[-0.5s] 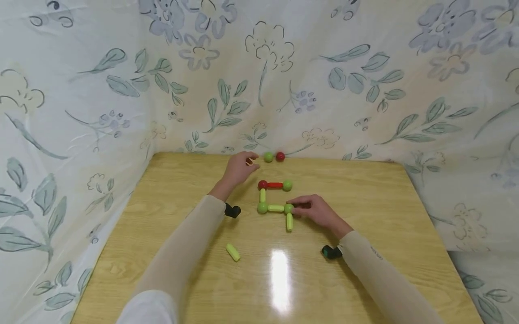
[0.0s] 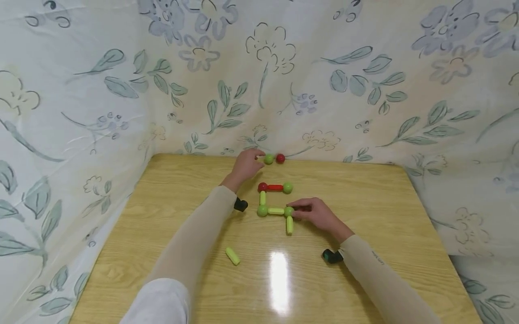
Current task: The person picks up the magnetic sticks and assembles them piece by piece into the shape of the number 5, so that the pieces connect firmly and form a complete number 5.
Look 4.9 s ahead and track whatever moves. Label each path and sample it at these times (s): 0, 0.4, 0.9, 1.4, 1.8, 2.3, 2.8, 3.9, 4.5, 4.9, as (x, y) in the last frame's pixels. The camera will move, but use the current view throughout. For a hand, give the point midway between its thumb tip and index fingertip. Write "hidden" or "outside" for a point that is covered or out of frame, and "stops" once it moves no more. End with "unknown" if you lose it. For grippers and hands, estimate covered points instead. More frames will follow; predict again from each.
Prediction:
green magnetic ball: (268, 159) (269, 159) (269, 160) (271, 163) (274, 163) (273, 164) (267, 166) (266, 201) (273, 219) (279, 228)
left hand: (266, 160) (267, 160) (270, 160) (272, 163) (277, 164) (276, 165) (268, 166) (267, 202) (275, 222) (281, 231)

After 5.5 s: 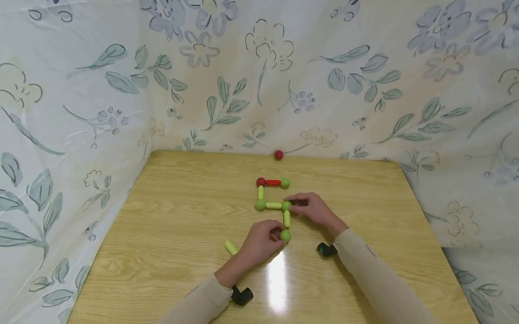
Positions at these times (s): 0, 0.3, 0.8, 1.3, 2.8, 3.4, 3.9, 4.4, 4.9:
yellow-green magnetic stick: (231, 248) (231, 248) (231, 248) (231, 248) (231, 248) (232, 248) (232, 247) (232, 246) (244, 240)
left hand: (288, 238) (289, 239) (290, 236) (290, 236) (248, 235) (239, 249) (236, 251) (240, 249) (250, 242)
right hand: (288, 205) (288, 204) (288, 205) (288, 204) (298, 221) (292, 232) stops

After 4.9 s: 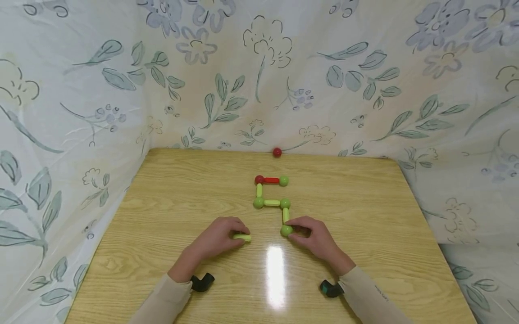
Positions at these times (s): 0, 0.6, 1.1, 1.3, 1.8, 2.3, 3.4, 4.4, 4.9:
yellow-green magnetic stick: (242, 238) (255, 231) (265, 229) (269, 230) (272, 230) stops
left hand: (249, 240) (260, 232) (271, 231) (274, 231) (277, 232) (278, 232) (267, 187) (274, 152) (278, 150)

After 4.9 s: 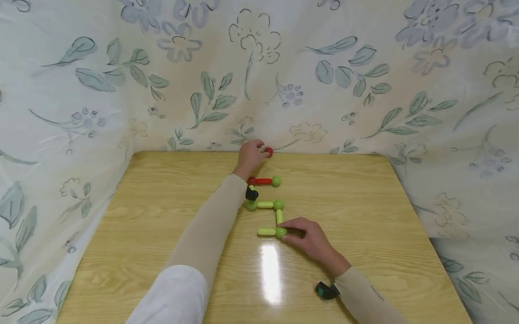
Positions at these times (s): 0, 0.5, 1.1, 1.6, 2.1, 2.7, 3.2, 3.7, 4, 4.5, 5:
red magnetic ball: (268, 152) (269, 151) (269, 151) (268, 149) (255, 159) (244, 174) (243, 192) (241, 211) (244, 218) (248, 229) (251, 230)
left hand: (269, 149) (271, 150) (272, 151) (271, 149) (258, 159) (246, 175) (244, 193) (244, 213) (247, 220) (251, 231) (254, 233)

